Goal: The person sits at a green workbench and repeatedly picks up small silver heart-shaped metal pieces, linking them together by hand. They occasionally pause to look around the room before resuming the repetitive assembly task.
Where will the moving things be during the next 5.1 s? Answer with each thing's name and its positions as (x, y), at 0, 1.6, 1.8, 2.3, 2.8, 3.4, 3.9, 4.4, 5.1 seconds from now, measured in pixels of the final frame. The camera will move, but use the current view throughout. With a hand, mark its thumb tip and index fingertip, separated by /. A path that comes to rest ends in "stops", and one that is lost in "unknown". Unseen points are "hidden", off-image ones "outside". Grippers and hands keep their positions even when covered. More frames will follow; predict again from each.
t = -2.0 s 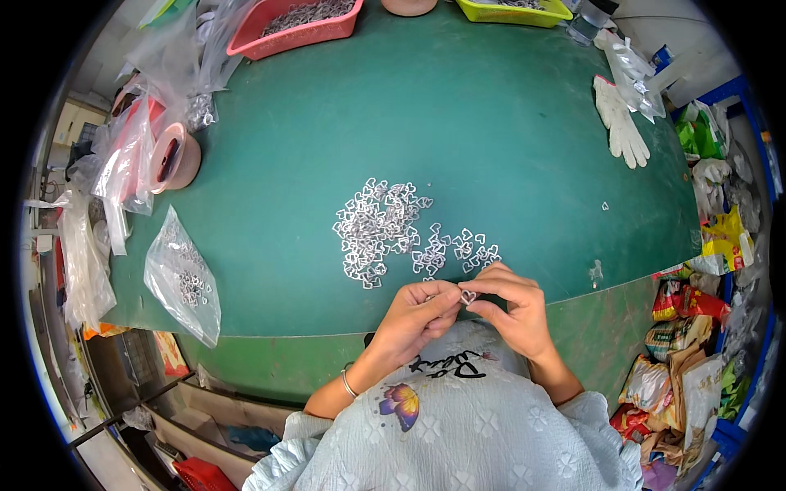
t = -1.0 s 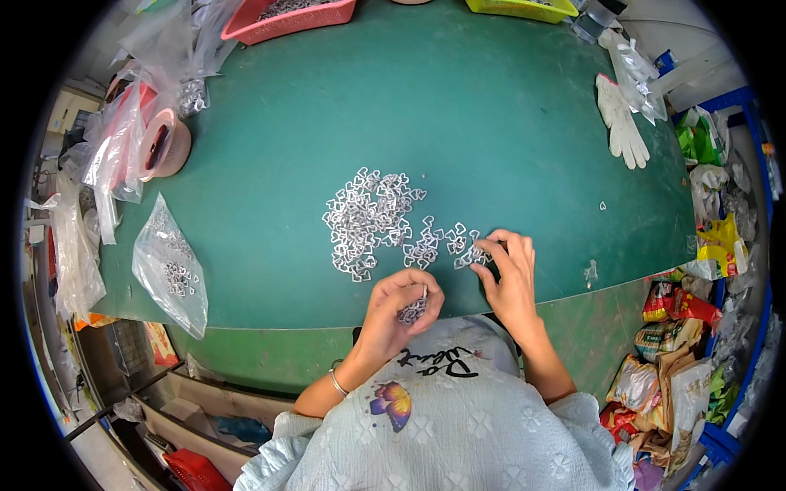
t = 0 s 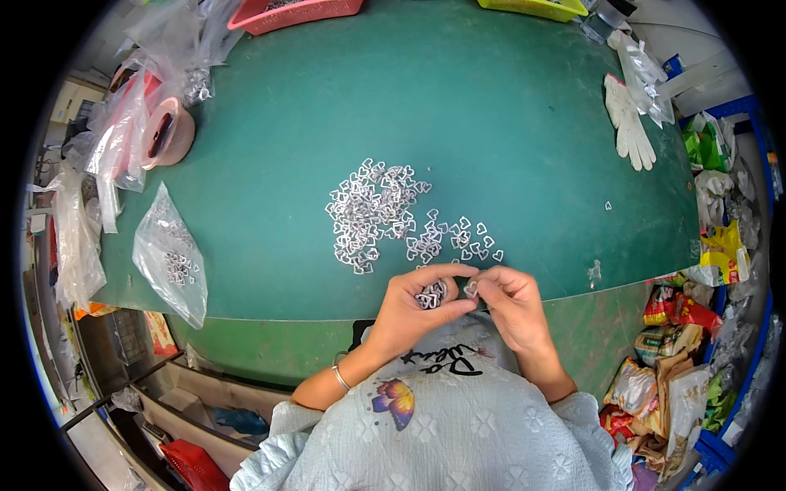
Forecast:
silver heart piece: (472, 288) (475, 287) (481, 289) (495, 294) (495, 297) (493, 298) (491, 296) stops
left hand: (469, 303)/(472, 278) (466, 295)/(470, 278) (469, 292)/(474, 281) (482, 301)/(488, 289) (481, 305)/(486, 290) (480, 304)/(486, 291) (478, 300)/(483, 290) (468, 290)/(480, 288) (465, 286)/(478, 297)
right hand: (480, 284)/(472, 285) (482, 280)/(481, 271) (483, 291)/(487, 275) (487, 310)/(496, 284) (489, 310)/(495, 287) (491, 311)/(493, 283) (491, 308)/(487, 283) (488, 303)/(484, 280) (487, 302)/(492, 290)

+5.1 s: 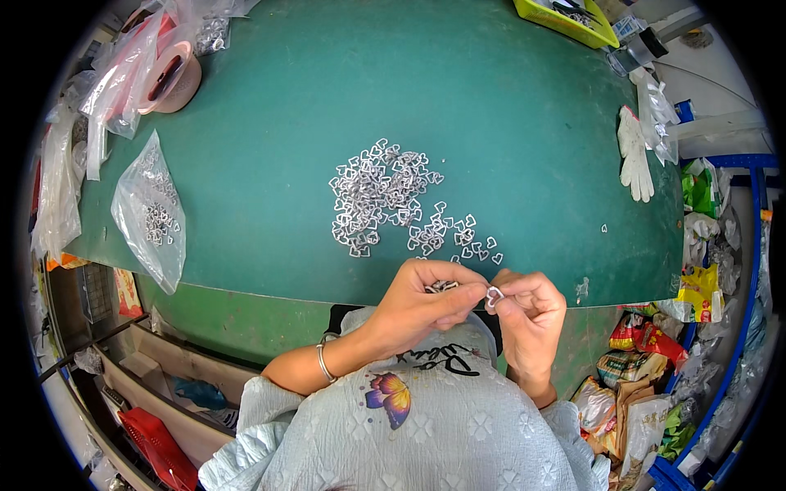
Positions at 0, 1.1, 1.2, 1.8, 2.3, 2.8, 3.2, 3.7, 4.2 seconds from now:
handful of silver heart pieces: (442, 286) (425, 281) (424, 281) (427, 294) (430, 304) (433, 316) (439, 322) (446, 328) (436, 318)
silver heart piece: hidden hidden hidden (479, 247) (469, 303) (469, 316) (472, 317) (471, 314) hidden
left hand: (477, 284)/(486, 297) (461, 282)/(475, 288) (452, 275)/(465, 282) (435, 274)/(449, 283) (463, 313)/(468, 297) (457, 320)/(473, 319) (460, 315)/(478, 325) (465, 307)/(476, 317) (453, 299)/(465, 307)
right hand: (494, 303)/(502, 291) (474, 288)/(477, 280) (480, 268)/(481, 259) (483, 248)/(488, 242) (470, 303)/(478, 297) (467, 317)/(471, 304) (463, 324)/(472, 305) (471, 323)/(475, 307) (501, 264)/(509, 256)

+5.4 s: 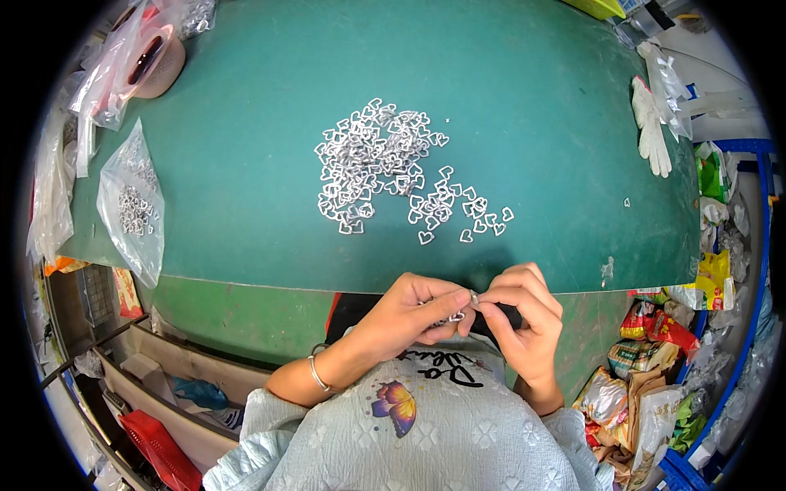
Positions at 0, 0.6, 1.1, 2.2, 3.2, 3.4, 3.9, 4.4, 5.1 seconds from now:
handful of silver heart pieces: (445, 318) (429, 284) (431, 284) (439, 289) (436, 283) (436, 284) (434, 286) (425, 279) (426, 267)
silver heart piece: (499, 228) (500, 228) (476, 282) (467, 278) hidden hidden hidden hidden hidden
silver heart piece: hidden hidden hidden hidden (474, 282) (475, 283) (474, 284) (460, 275) hidden
silver heart piece: (507, 214) (507, 214) (507, 214) (507, 214) (507, 214) (507, 214) (507, 214) (507, 214) (496, 249)
left hand: (465, 293)/(473, 318) (458, 276)/(475, 283) (465, 288)/(474, 271) (455, 270)/(481, 275) (466, 287)/(475, 272) (467, 288)/(477, 277) (466, 294)/(475, 279) (453, 285)/(466, 270) (457, 261)/(470, 261)
right hand: (482, 304)/(486, 296) (501, 242)/(511, 226) (476, 291)/(480, 283) (496, 244)/(506, 226) (477, 287)/(486, 275) (477, 287)/(488, 278) (473, 294)/(482, 285) (509, 243)/(525, 226) (494, 258)/(496, 237)

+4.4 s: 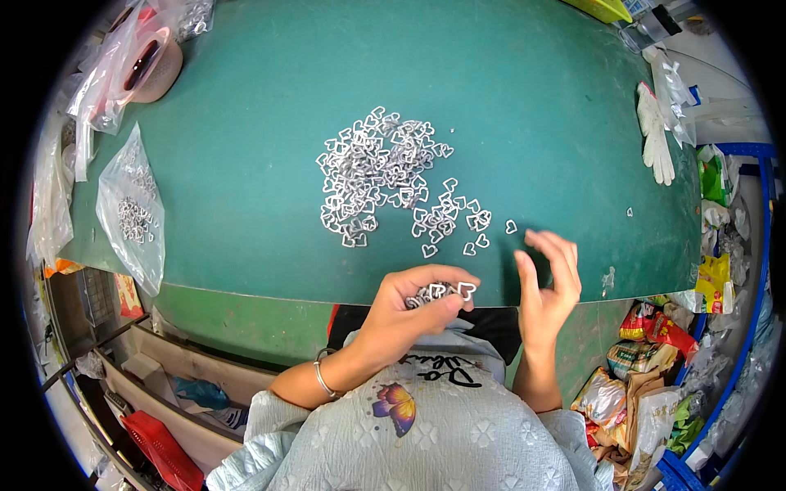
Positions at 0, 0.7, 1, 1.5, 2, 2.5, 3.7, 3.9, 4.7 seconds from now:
handful of silver heart pieces: (430, 295) (431, 282) (433, 289) (433, 300) (429, 296) (433, 297) (434, 299) (426, 290) (420, 279)
silver heart piece: (511, 226) (502, 264) (488, 282) (488, 296) (478, 288) (477, 292) (475, 296) (450, 283) hidden
left hand: (458, 302)/(471, 286) (462, 277)/(475, 276) (467, 289)/(475, 284) (471, 304)/(474, 293) (468, 297)/(471, 281) (471, 304)/(479, 288) (471, 308)/(480, 285) (441, 288)/(457, 286) (449, 272)/(460, 269)
right hand: (514, 257)/(531, 240) (500, 274)/(501, 252) (488, 287)/(496, 265) (479, 299)/(489, 287) (483, 293)/(489, 282) (481, 301)/(490, 286) (481, 300)/(478, 300) (487, 267)/(494, 252) (491, 257)/(497, 251)

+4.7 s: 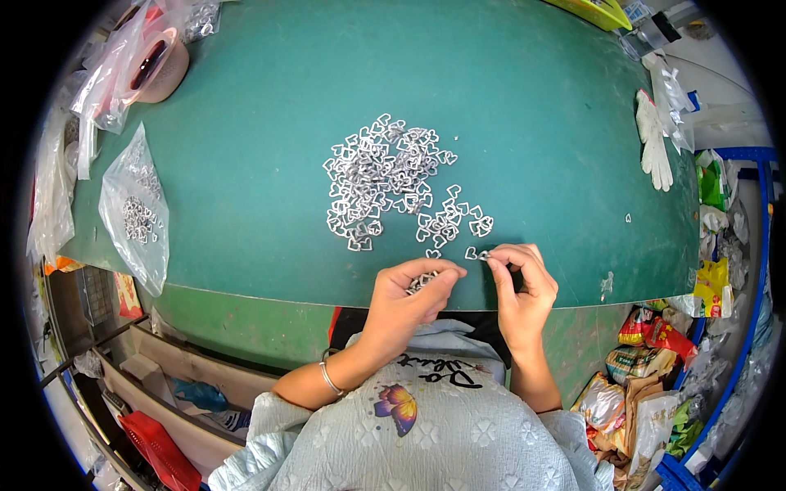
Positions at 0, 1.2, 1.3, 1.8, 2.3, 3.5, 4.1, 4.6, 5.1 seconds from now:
handful of silver heart pieces: (422, 282) (436, 295) (437, 297) (385, 298) (325, 231) hidden hidden hidden hidden
small pile of silver heart pieces: (451, 221) (451, 221) (451, 221) (451, 221) (451, 221) hidden (465, 206) (473, 209) (473, 209)
silver heart piece: (484, 255) (479, 288) (476, 288) hidden hidden hidden hidden hidden hidden
left hand: (450, 275)/(462, 273) (473, 300)/(477, 279) (474, 301)/(479, 279) (392, 266)/(414, 278) (298, 199)/(317, 204) (385, 235)/(374, 168) (389, 224)/(412, 208) (318, 302)/(324, 298) (384, 285)/(366, 254)
right hand: (491, 261)/(498, 255) (489, 292)/(482, 289) (487, 290)/(479, 289) (470, 253)/(473, 239) (472, 210)/(471, 203) (390, 226)/(386, 157) (471, 154)/(468, 143) (509, 158)/(508, 159) (504, 202)/(499, 204)

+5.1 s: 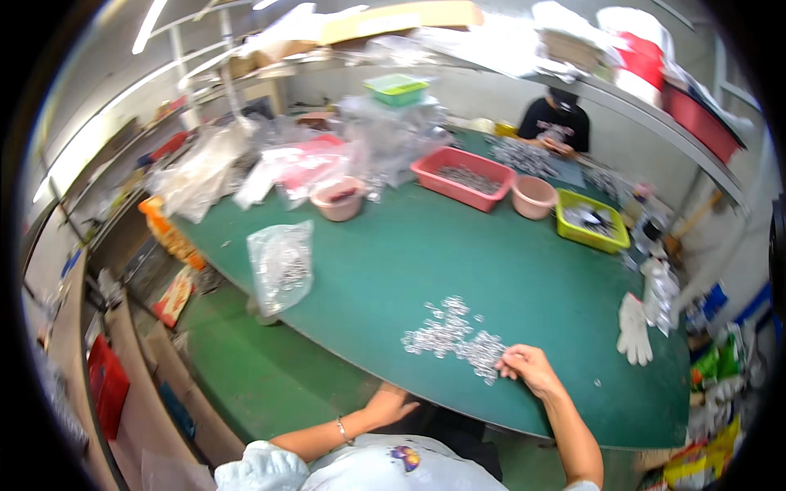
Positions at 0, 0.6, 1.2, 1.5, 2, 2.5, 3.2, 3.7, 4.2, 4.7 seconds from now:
right hand: (507, 357)/(505, 359) (577, 278)/(573, 274) (481, 351)/(485, 314) (461, 370)/(462, 354) (487, 362)/(492, 357) (485, 363)/(480, 363) (470, 367)/(460, 373) (474, 369)/(471, 372) (490, 356)/(492, 348) (469, 372)/(468, 371)

